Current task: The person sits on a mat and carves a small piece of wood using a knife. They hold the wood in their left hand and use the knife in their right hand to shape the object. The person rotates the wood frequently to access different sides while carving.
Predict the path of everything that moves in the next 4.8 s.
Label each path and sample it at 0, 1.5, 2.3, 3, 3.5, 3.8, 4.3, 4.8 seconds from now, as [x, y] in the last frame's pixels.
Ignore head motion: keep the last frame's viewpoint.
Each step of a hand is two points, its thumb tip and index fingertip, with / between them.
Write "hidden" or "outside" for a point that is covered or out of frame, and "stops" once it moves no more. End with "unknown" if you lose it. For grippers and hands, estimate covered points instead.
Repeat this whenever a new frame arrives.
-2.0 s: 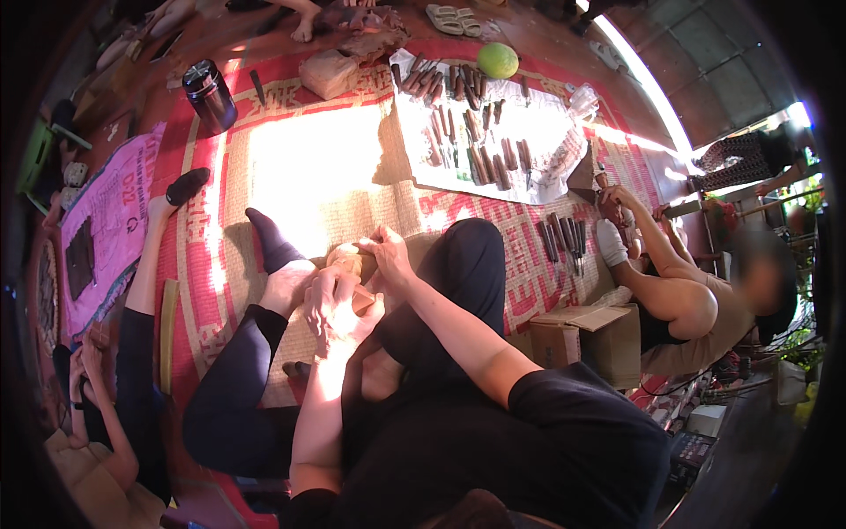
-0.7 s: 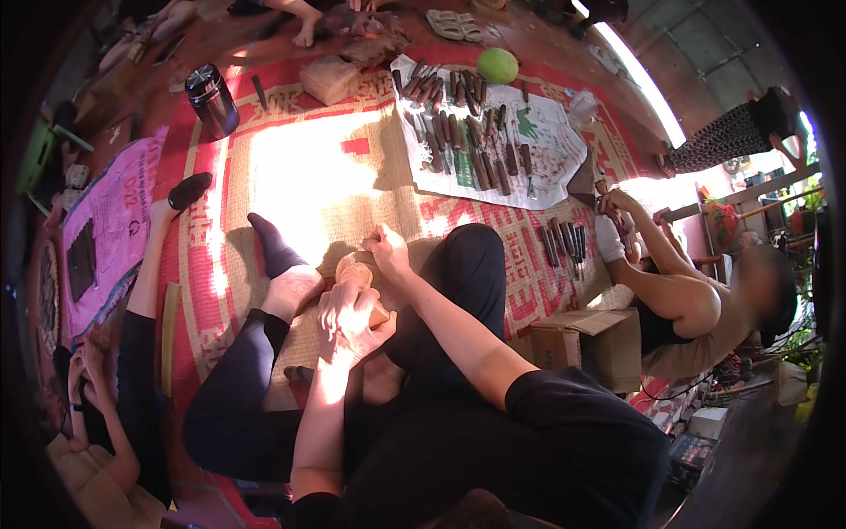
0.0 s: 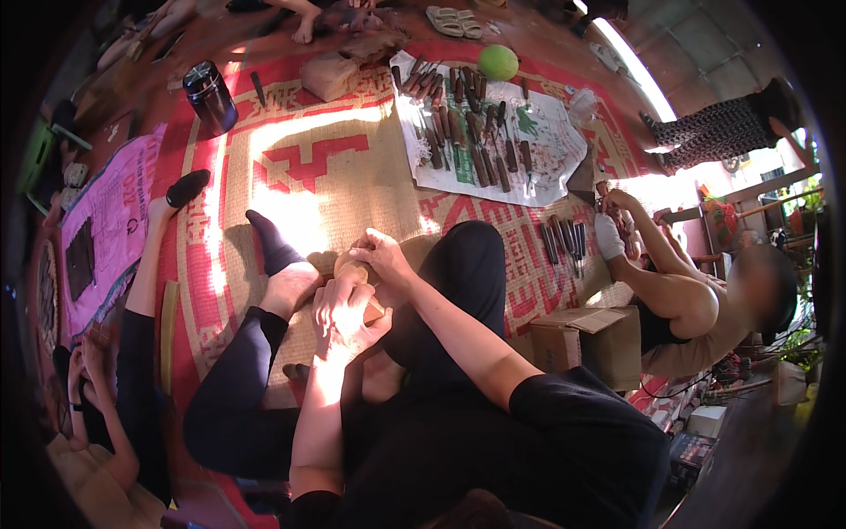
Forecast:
left hand: [384, 309]/[370, 296] [394, 318]/[385, 304] [397, 321]/[391, 310] [401, 321]/[394, 314] [405, 327]/[401, 318] stops

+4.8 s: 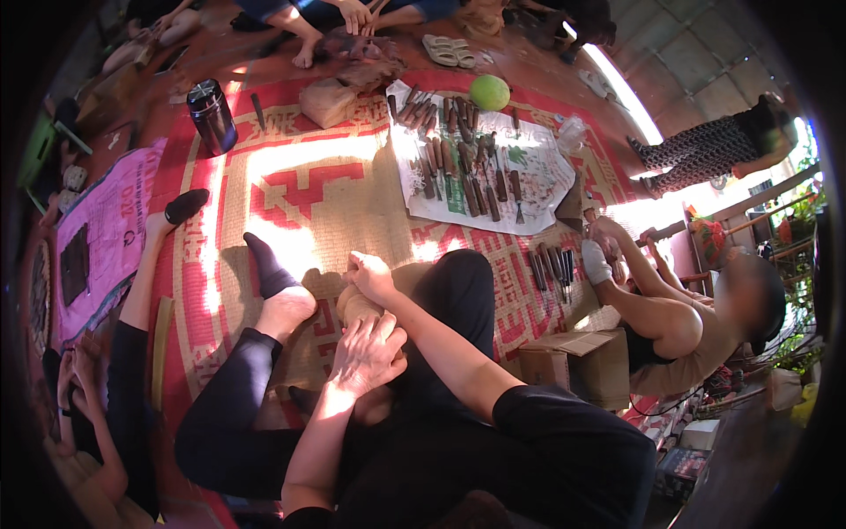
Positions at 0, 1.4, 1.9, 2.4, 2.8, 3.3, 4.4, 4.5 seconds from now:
small wooden carving: [360, 308] [360, 318] [360, 320] [364, 320] [365, 321] [365, 332] [335, 317] [335, 314]
small carving knife: [349, 275] [338, 289] [338, 291] [341, 291] [343, 285] stops
left hand: [397, 352]/[393, 344] [399, 356]/[396, 345] [399, 357]/[395, 346] [400, 359]/[398, 348] [393, 358]/[381, 326] [361, 350]/[342, 331] [350, 337]/[315, 302] [348, 335]/[315, 301]
right hand: [339, 283]/[349, 275] [335, 303]/[344, 292] [336, 303]/[345, 290] [340, 305]/[346, 291] [338, 294]/[346, 283] [342, 289]/[352, 281] [353, 282]/[362, 284] [351, 283]/[361, 285]

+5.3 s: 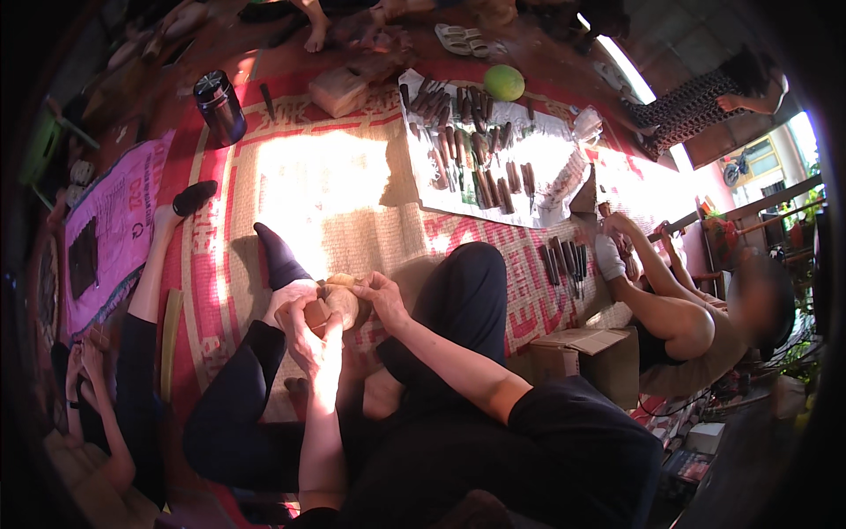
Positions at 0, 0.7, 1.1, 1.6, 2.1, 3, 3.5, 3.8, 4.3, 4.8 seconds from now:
small wooden carving: [332, 305] [341, 306] [340, 307] [348, 312] [342, 311] [353, 315] stops
small carving knife: [338, 284] [349, 284] [360, 272] [350, 280] [345, 281] [347, 277] [344, 282] [356, 267] [348, 277] [349, 279]
left hand: [334, 313]/[310, 298] [349, 317]/[325, 302] [352, 322]/[329, 306] [364, 328]/[343, 310] [355, 327]/[333, 309] [368, 332]/[348, 313] [367, 333]/[348, 313] [375, 336]/[356, 317] stops
right hand: [353, 286]/[363, 290] [357, 285]/[368, 288] [358, 270]/[367, 273] [355, 276]/[365, 279] [351, 279]/[360, 280] stops

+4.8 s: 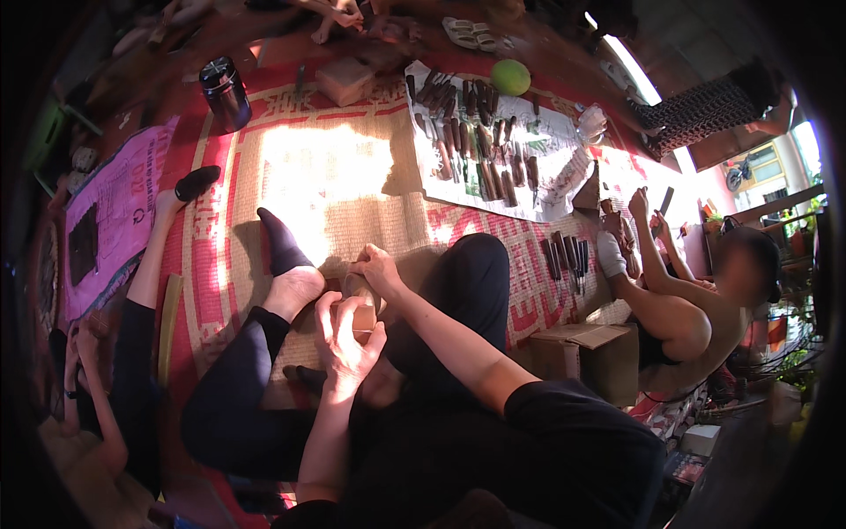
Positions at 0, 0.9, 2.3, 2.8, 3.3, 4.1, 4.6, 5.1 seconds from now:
small wooden carving: [360, 304] [355, 305] [369, 310] [381, 316] [375, 314] [372, 309] [365, 309] [361, 306]
left hand: [376, 324]/[362, 303] [371, 323]/[357, 302] [385, 329]/[374, 306] [395, 336]/[387, 310] [389, 334]/[379, 309] [383, 329]/[374, 305] [376, 328]/[365, 307] [369, 325]/[355, 303]

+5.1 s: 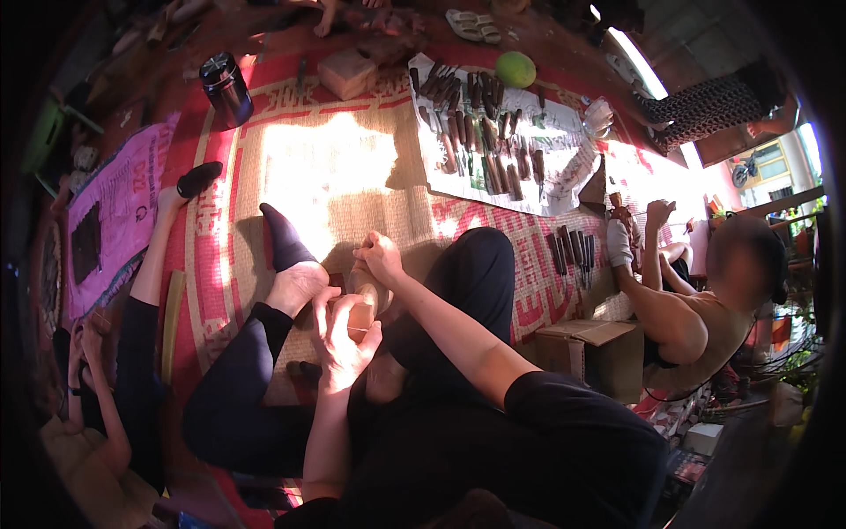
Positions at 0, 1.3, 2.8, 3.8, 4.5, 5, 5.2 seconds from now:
small wooden carving: [364, 303] [369, 307] [361, 304] [337, 306] [355, 306] [359, 303] [352, 306]
small carving knife: [358, 258] [360, 259] [359, 260] [333, 266] [350, 251] [356, 255] [350, 266]
left hand: [372, 321]/[358, 299] [380, 326]/[367, 303] [367, 320]/[352, 298] [342, 313]/[322, 295] [355, 321]/[341, 298] stops
right hand: [354, 253]/[363, 252] [355, 254]/[364, 254] [354, 256]/[361, 256] [337, 264]/[346, 259] [345, 252]/[358, 249] [352, 251]/[362, 250] [348, 261]/[357, 259]

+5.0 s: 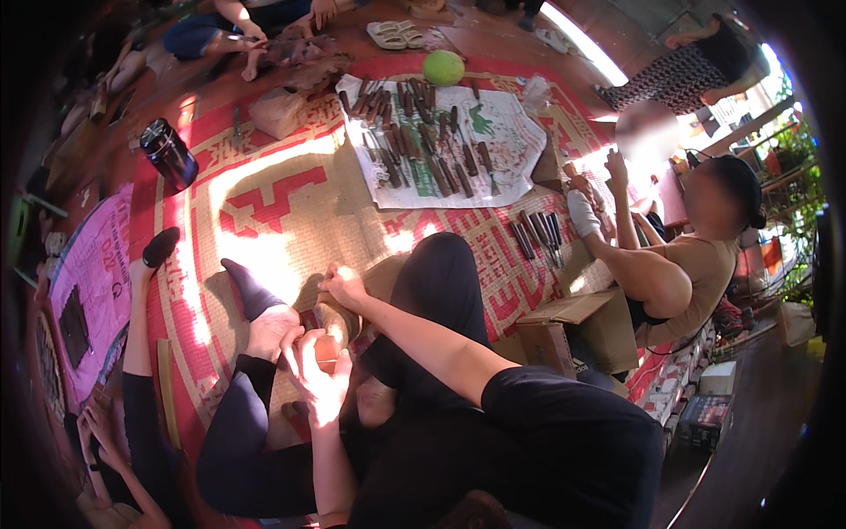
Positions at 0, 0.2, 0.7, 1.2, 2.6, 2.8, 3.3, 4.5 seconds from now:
small wooden carving: [329, 336] [323, 340] [333, 339] [331, 339] [330, 340] [318, 341] [327, 337] [350, 335]
left hand: [339, 352]/[319, 334] [336, 353]/[314, 336] [344, 355]/[326, 337] [345, 357]/[325, 338] [339, 354]/[318, 337] [331, 353]/[310, 337] [344, 350]/[324, 333] [371, 350]/[351, 330]

